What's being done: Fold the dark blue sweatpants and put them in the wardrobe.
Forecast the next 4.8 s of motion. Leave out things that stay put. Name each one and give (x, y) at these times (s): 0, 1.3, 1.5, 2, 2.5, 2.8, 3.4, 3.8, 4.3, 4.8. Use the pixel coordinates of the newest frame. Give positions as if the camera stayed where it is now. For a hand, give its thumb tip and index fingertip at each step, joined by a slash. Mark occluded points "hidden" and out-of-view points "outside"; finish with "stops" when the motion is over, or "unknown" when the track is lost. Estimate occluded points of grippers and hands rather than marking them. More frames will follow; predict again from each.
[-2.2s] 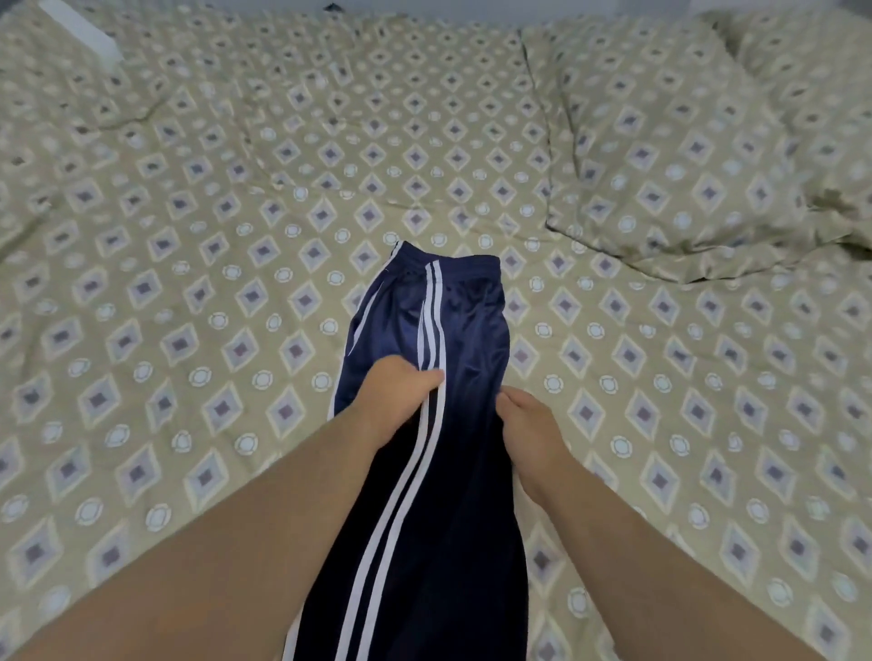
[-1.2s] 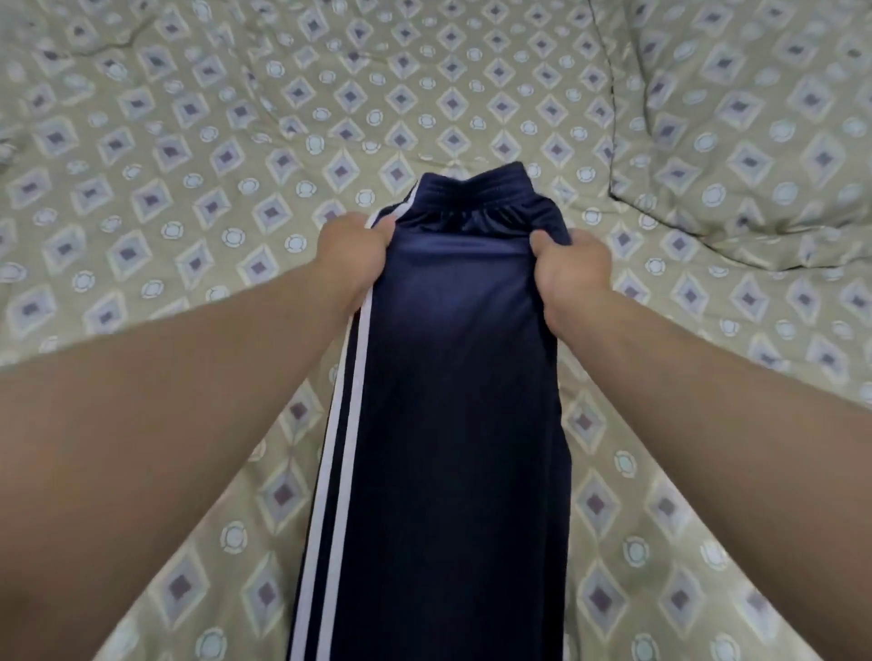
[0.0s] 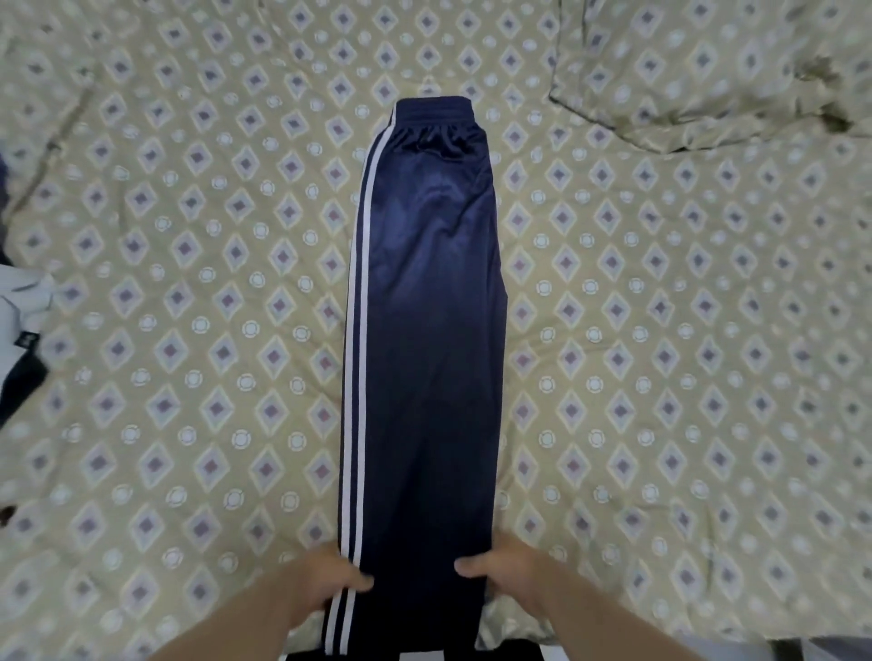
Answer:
dark blue sweatpants with white stripes: (422, 382) (424, 334) (425, 286) (426, 276) (431, 262) (430, 273) (421, 408) (418, 321) (412, 282) (413, 294)
left hand: (376, 592)/(367, 565) (365, 468)/(375, 453) (370, 359)/(377, 352) (361, 203)/(383, 196) (379, 265)/(376, 259) (379, 380)/(369, 372) (366, 544)/(364, 522) (324, 334)/(351, 338) (345, 222)/(314, 202) (383, 296)/(378, 305)
right hand: (454, 569)/(448, 539) (462, 457)/(451, 451) (471, 362)/(481, 355) (485, 250)/(474, 212) (485, 247)/(487, 239) (468, 375)/(475, 363) (485, 546)/(483, 536) (523, 332)/(495, 336) (471, 216)/(508, 209) (441, 291)/(452, 301)

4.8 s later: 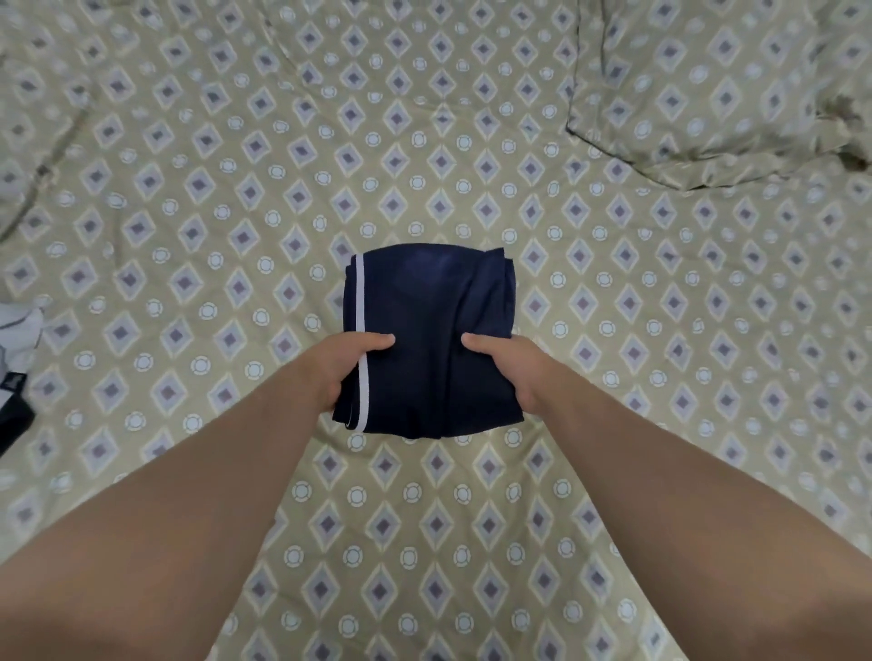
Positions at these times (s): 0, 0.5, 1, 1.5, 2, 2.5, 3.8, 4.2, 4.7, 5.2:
dark blue sweatpants with white stripes: (428, 341) (387, 297) hidden hidden hidden hidden hidden hidden hidden hidden
left hand: (397, 344)/(390, 350) (250, 283)/(271, 251) unknown
right hand: (457, 339)/(467, 346) (500, 339)/(484, 276) unknown

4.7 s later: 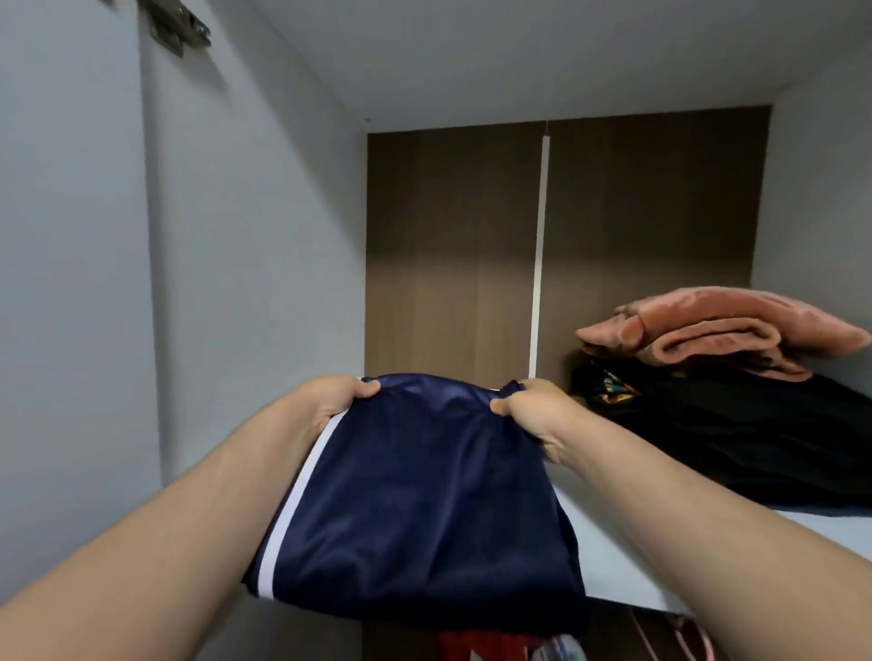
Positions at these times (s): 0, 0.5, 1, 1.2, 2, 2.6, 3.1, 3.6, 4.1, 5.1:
dark blue sweatpants with white stripes: (425, 504) (433, 479) (436, 470) (425, 452) (401, 399) (395, 394) (398, 390) (384, 392) (384, 392) hidden
left hand: (380, 390)/(385, 402) (394, 358)/(371, 358) (407, 446)/(403, 416) (402, 431)/(395, 406) (391, 392)/(382, 376) (380, 378)/(370, 391) (396, 374)/(389, 379) (585, 459)/(583, 428) unknown
right hand: (493, 414)/(493, 408) (481, 388)/(508, 375) (451, 457)/(469, 417) (439, 443)/(459, 407) (406, 395)/(430, 377) (425, 384)/(430, 379) (478, 404)/(479, 392) (717, 508)/(693, 462) unknown

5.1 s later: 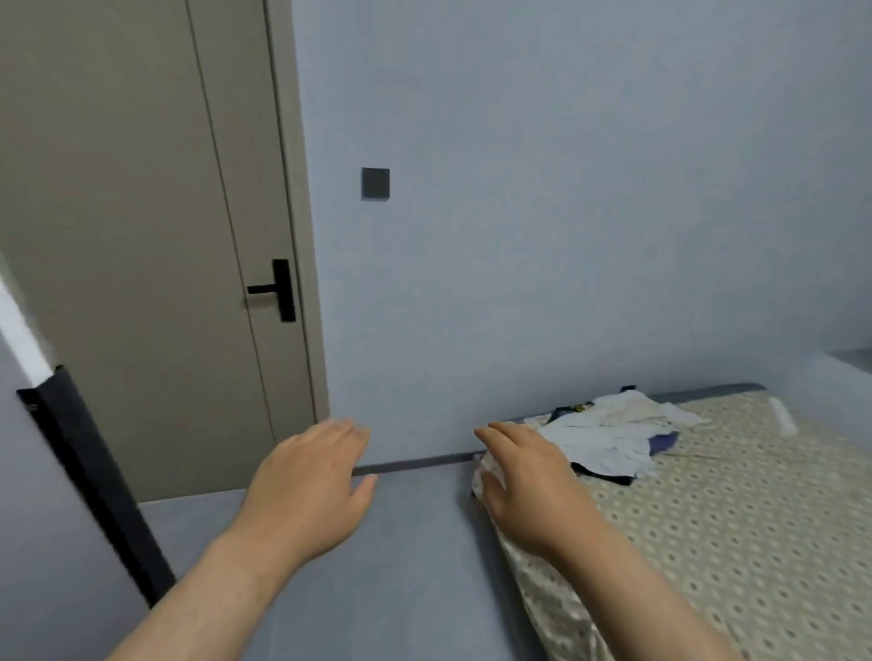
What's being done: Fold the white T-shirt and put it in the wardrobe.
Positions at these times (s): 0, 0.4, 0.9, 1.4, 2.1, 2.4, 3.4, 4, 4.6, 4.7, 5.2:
white printed T-shirt: (610, 432) (610, 432) (610, 432) (610, 432) (610, 432) (609, 432) (677, 527) outside (752, 641) (746, 638) (731, 656)
left hand: (373, 474)/(366, 426) (578, 492)/(571, 470) (654, 479)/(642, 457) (606, 476)/(596, 470) (579, 469)/(585, 462) (577, 454)/(582, 452) (706, 613)/(700, 620) (690, 572)/(666, 541) (679, 635)/(688, 635) (661, 632)/(666, 634) (702, 619)/(684, 612)
right hand: (487, 475)/(477, 432) (677, 512)/(670, 467) (750, 485)/(743, 460) (665, 495)/(659, 481) (624, 532)/(629, 510) (621, 530)/(630, 512) (710, 572)/(707, 579) outside (767, 645)/(761, 626) (750, 628)/(741, 593) outside

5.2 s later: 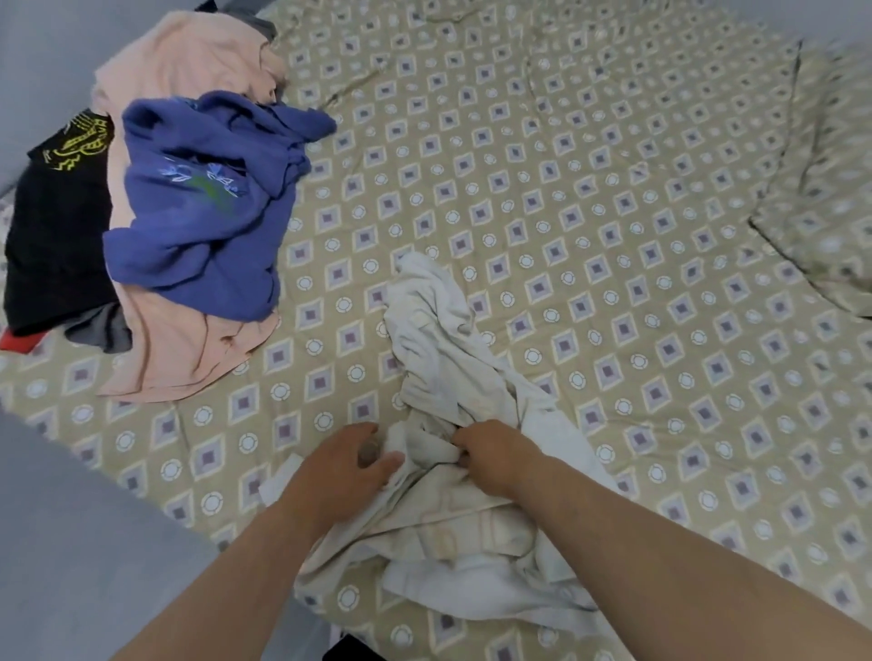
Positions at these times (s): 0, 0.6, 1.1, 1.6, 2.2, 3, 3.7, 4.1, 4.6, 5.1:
white printed T-shirt: (456, 484) (470, 475) (430, 483) (474, 421) hidden hidden hidden hidden hidden hidden
left hand: (403, 451)/(383, 435) (390, 575)/(421, 572) (289, 475)/(310, 468) (259, 21)/outside unknown
right hand: (464, 455)/(461, 457) (439, 431)/(373, 412) (389, 413)/(392, 406) (605, 335)/(596, 323) unknown

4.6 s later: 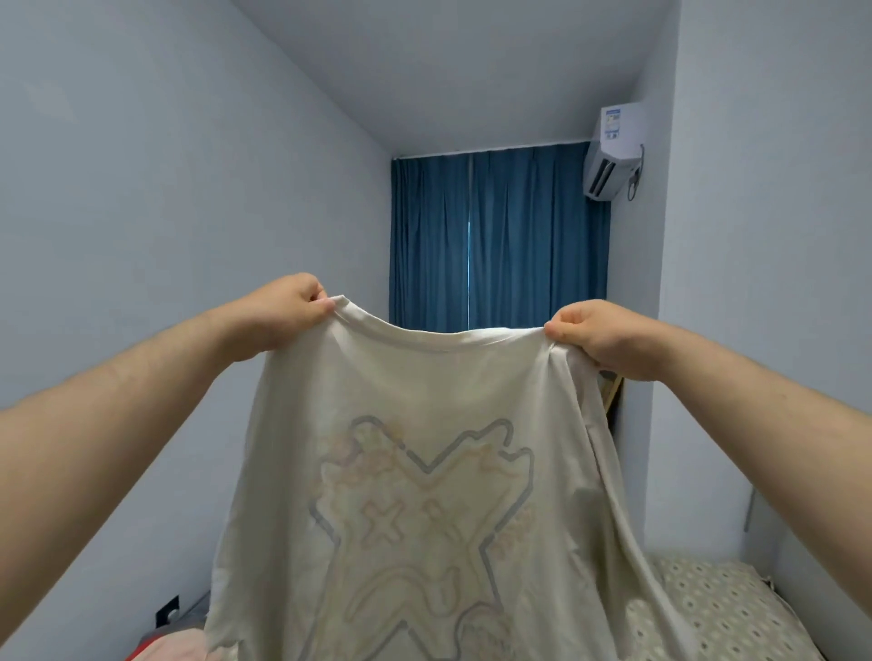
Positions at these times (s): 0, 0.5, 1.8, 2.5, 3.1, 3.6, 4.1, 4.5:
white printed T-shirt: (429, 497) (411, 521) (446, 484) (460, 529) (426, 468) (425, 463) (437, 460) (427, 485)
left hand: (342, 296)/(322, 317) (316, 318)/(345, 312) (420, 465)/(436, 487) (316, 488)/(326, 486) (300, 342)/(312, 336) (307, 321)/(292, 324) (320, 318)/(298, 326) (314, 294)/(341, 305)
right hand: (544, 327)/(552, 350) (519, 404)/(484, 397) (447, 290)/(433, 311) (583, 344)/(557, 351) (552, 280)/(547, 295) (571, 239)/(561, 251) (582, 245)/(578, 254) (589, 277)/(582, 291)

